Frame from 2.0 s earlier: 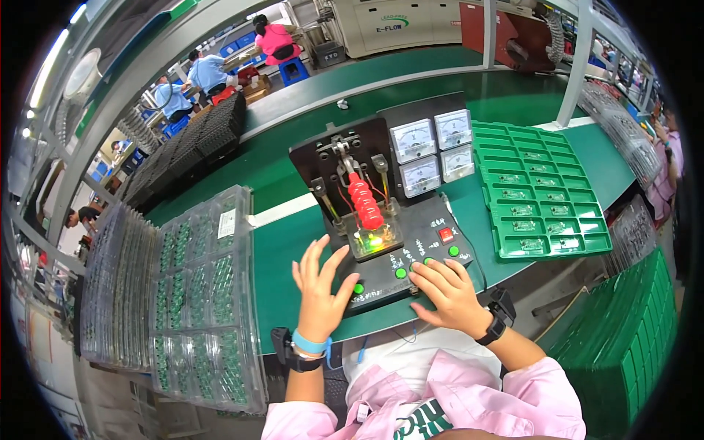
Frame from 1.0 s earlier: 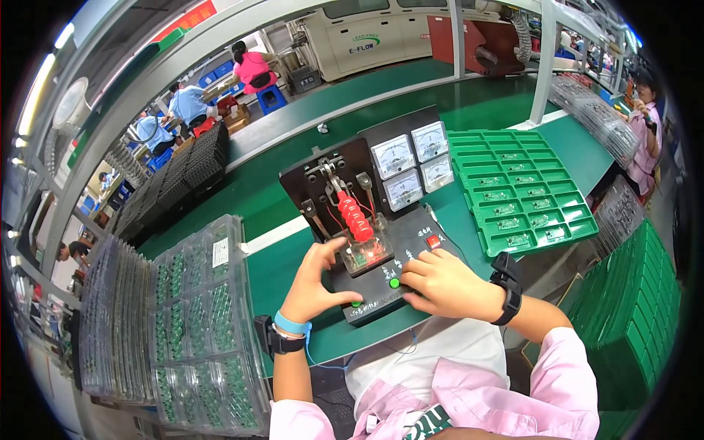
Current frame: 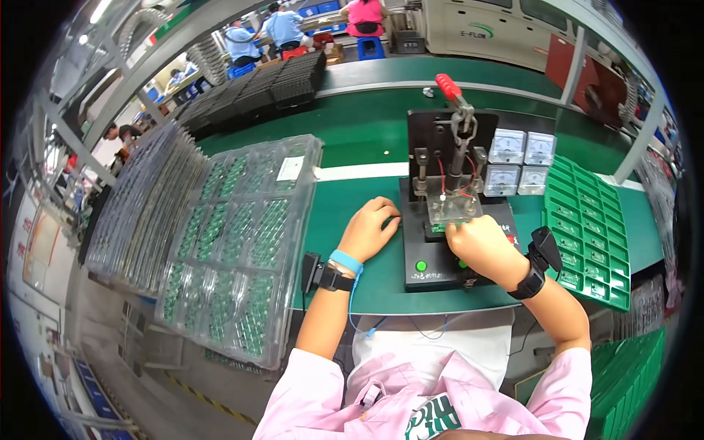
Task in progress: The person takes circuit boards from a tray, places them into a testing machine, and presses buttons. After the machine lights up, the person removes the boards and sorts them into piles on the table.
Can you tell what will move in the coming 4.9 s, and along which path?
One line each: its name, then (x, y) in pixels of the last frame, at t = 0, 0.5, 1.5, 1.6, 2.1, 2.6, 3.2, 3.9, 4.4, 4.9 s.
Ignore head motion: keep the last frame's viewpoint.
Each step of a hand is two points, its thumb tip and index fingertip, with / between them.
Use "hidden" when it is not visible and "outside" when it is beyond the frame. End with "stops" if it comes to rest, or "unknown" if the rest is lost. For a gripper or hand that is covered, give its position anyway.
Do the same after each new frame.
small green circuit board: (442, 228) (572, 170) (569, 199) stops
left hand: (397, 223)/(396, 214) (395, 223)/(395, 202) (364, 220)/(360, 190) (328, 262)/(310, 224) (169, 340)/(121, 321) (112, 254)/(116, 231) (166, 314)/(173, 278) (168, 303)/(179, 263) (170, 300)/(176, 274) (172, 301)/(174, 278)
right hand: (457, 239)/(462, 239) (575, 181)/(575, 179) (581, 273)/(587, 264) (579, 272)/(585, 262) (525, 278)/(527, 261) (513, 264)/(510, 245) (520, 266)/(519, 248) stops

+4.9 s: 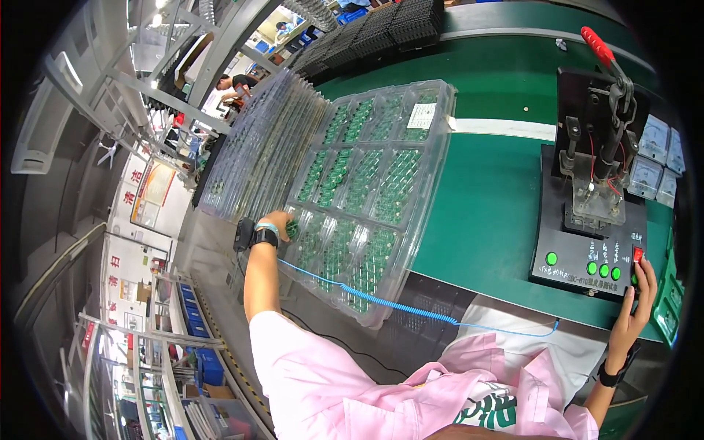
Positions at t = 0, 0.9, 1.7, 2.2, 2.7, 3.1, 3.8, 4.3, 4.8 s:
bunch of green circuit boards: (292, 229) (287, 229) (499, 186) stops
bunch of green circuit boards: (334, 178) (334, 178) (334, 178) (334, 178) (333, 173) (335, 161) hidden hidden hidden
left hand: (286, 242)/(290, 220) (290, 239)/(278, 222) (483, 199)/(482, 167) (315, 191)/(317, 167) (321, 193)/(338, 150) (316, 191)/(330, 153) (318, 186)/(321, 171) (316, 188)/(318, 178) (325, 170)/(324, 153)

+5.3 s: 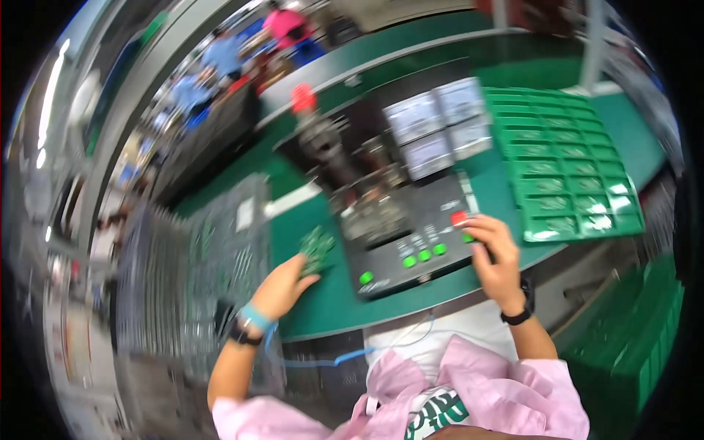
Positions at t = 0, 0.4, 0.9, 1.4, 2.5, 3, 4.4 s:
bunch of green circuit boards: (311, 264) (319, 278) stops
small green circuit board: hidden hidden (225, 284) (309, 285) (326, 294) stops
bunch of green circuit boards: hidden hidden (185, 298) (185, 298) (193, 297) (195, 299) (290, 310)
left hand: (312, 278)/(302, 262) (233, 260)/(225, 247) (229, 290)/(223, 280) (301, 292)/(295, 281) (189, 319)/(191, 279) (193, 318)/(192, 294) (275, 318)/(281, 301)
right hand: (477, 246)/(469, 231) (486, 243)/(475, 230) (486, 242)/(476, 229) (489, 241)/(479, 227) (512, 236)/(502, 222) (514, 236)/(505, 222) (484, 241)/(474, 227)

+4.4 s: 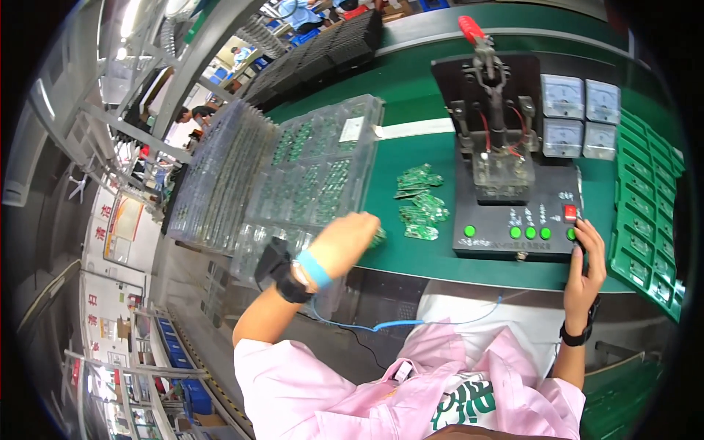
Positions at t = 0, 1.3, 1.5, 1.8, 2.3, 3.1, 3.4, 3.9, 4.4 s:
red-handled clamp lever: (471, 30) (471, 30) (471, 30) (471, 30) (471, 30) (471, 30) (471, 30) (495, 147) (471, 32)
small green circuit board: (421, 232) (457, 214) (493, 191) (511, 193) (505, 191) stops
bunch of green circuit boards: (376, 235) (401, 239) stops
left hand: (357, 238)/(370, 223) (440, 238)/(457, 216) (484, 219)/(497, 195) (515, 223)/(513, 194) (545, 200)/(525, 137) (488, 237)/(463, 192) (490, 228)/(466, 177) (497, 228)/(472, 177) (380, 249)/(387, 231)
right hand: (581, 248)/(577, 230) (576, 252)/(574, 234) (576, 252)/(575, 235) (576, 253)/(574, 237) (576, 251)/(575, 236) (531, 269)/(535, 243) (518, 271)/(520, 246) (499, 214)/(483, 195) (513, 222)/(496, 210)

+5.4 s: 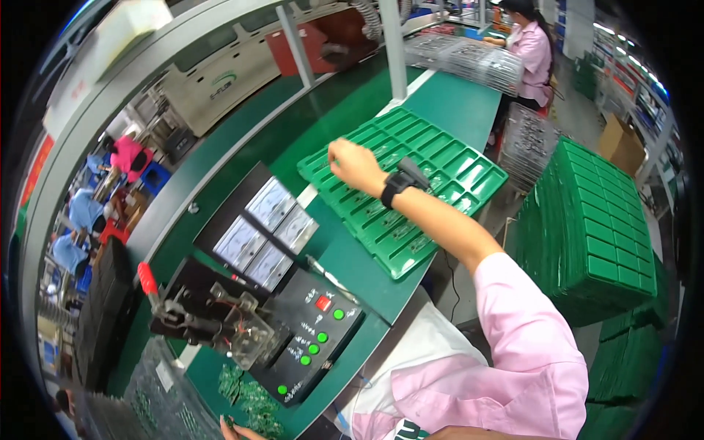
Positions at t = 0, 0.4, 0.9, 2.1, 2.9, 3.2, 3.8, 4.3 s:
red-handled clamp lever: (146, 278) (146, 278) (146, 278) (146, 278) (146, 278) (234, 334) (154, 262) (154, 262)
small green circuit board: (331, 163) (347, 178) stops
small green circuit board: (229, 420) (264, 344) (263, 346) (268, 348) (268, 348) (268, 348) (268, 348) (276, 349)
left hand: (234, 428)/(224, 420) (272, 360)/(263, 343) (304, 358)/(271, 336) (300, 383)/(260, 384) (322, 375)/(287, 373) (322, 376)/(289, 375) (281, 418)/(267, 411) (263, 421)/(258, 412)
right hand: (332, 161)/(333, 158) (371, 187)/(372, 177) (465, 221)/(470, 212) (361, 329)/(337, 320) (307, 363)/(281, 347) (275, 368)/(248, 351) (280, 353)/(259, 360) (284, 340)/(276, 344)

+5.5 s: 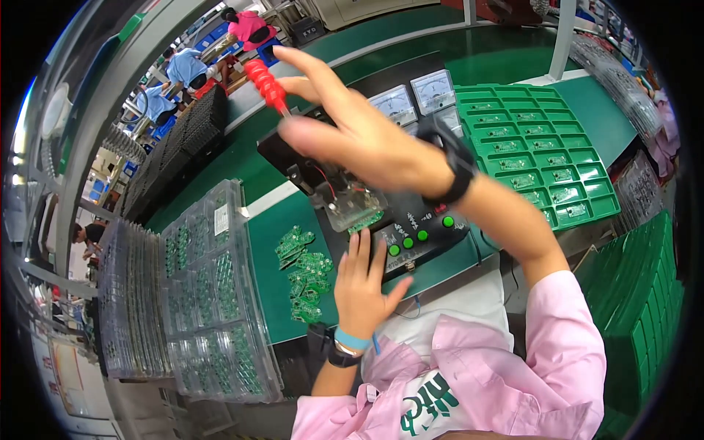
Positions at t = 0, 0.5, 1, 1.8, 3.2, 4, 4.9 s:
red-handled clamp lever: (265, 85) (333, 196) (333, 196) (273, 67) (282, 104) (279, 102) (326, 192)
small green circuit board: (365, 222) (364, 224) (364, 224) (364, 224) (472, 98) hidden hidden
left hand: (403, 274)/(380, 238) (393, 289)/(375, 268) (386, 288)/(372, 269) (389, 284)/(379, 266) (351, 254)/(362, 235) (406, 263)/(371, 225) (385, 281)/(370, 258)
right hand: (286, 128)/(270, 77) (426, 280)/(421, 253) (414, 279)/(403, 254) (284, 157)/(243, 118) (477, 102)/(470, 93) (273, 119)/(284, 98) (427, 226)/(417, 180)

